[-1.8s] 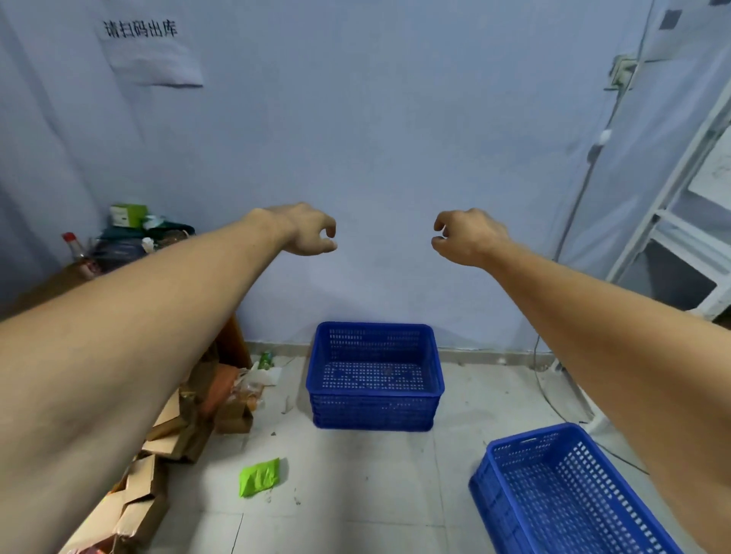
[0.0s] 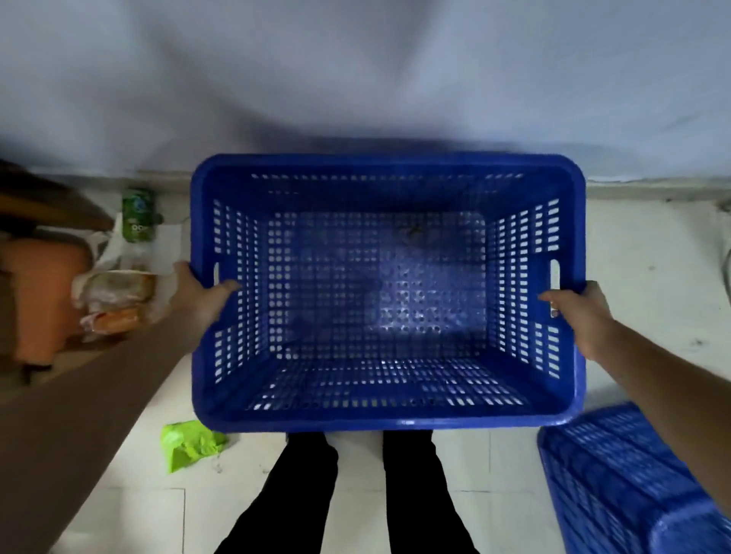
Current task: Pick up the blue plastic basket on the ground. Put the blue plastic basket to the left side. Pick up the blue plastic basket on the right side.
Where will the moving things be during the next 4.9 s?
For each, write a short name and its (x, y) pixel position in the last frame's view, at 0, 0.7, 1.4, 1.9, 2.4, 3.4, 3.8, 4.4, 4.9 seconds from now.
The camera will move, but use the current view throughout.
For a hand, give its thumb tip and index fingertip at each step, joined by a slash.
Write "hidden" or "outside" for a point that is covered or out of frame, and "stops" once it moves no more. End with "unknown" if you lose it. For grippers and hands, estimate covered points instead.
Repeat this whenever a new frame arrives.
blue plastic basket: (386, 292) (371, 276) (361, 259) (361, 259) (361, 259) (361, 259) (361, 259) (361, 259) hidden
blue plastic basket: (634, 491) (634, 491) (634, 491) (634, 491) (634, 491) outside outside outside (407, 292)
left hand: (239, 277)/(207, 271) (219, 262)/(204, 257) (414, 247)/(409, 234) outside outside outside outside unknown
right hand: (540, 297)/(561, 293) (520, 263)/(542, 263) (629, 398)/(610, 360) outside outside outside outside unknown

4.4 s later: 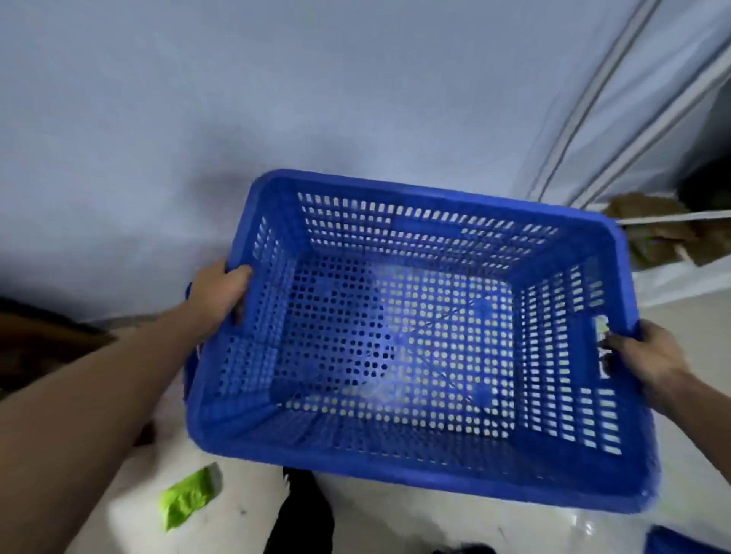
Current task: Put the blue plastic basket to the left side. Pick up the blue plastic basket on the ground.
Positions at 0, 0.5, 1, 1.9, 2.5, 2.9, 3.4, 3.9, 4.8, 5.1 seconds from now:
blue plastic basket: (413, 340) (267, 300) (260, 295) (252, 294) (260, 292) (260, 292) hidden hidden hidden hidden
blue plastic basket: (685, 544) (685, 544) (685, 544) (685, 544) (685, 544) (685, 544) (685, 544) (685, 544) outside outside
left hand: (251, 274)/(246, 286) (110, 295)/(108, 293) (122, 301)/(121, 304) (126, 305)/(118, 308) (339, 241)/(330, 250) (638, 446)/(624, 445) outside outside outside outside
right hand: (605, 342)/(608, 336) (395, 261)/(398, 258) (376, 249)/(388, 254) (376, 254)/(387, 248) (425, 285)/(421, 280) outside unknown

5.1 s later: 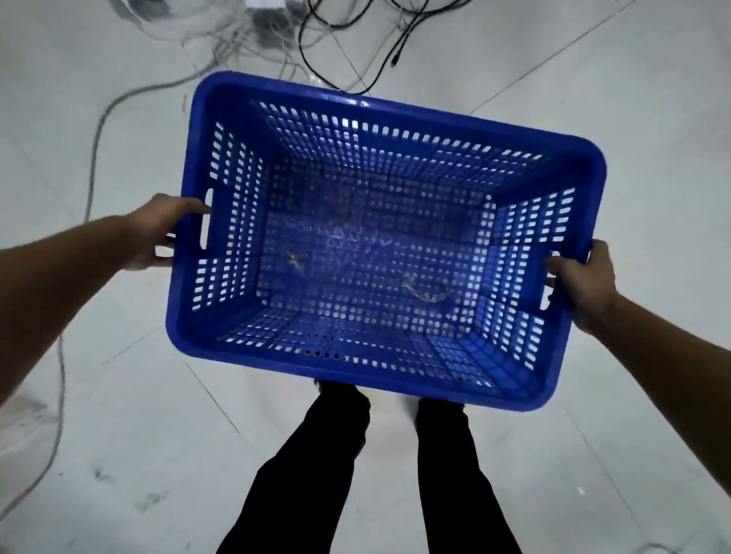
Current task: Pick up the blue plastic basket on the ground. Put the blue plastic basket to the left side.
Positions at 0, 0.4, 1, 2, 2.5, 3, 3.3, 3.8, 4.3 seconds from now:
blue plastic basket: (383, 243) (349, 241) (99, 342) outside outside outside outside outside outside
left hand: (215, 212)/(207, 212) outside unknown
right hand: (547, 267)/(566, 253) (694, 202)/(701, 163) unknown

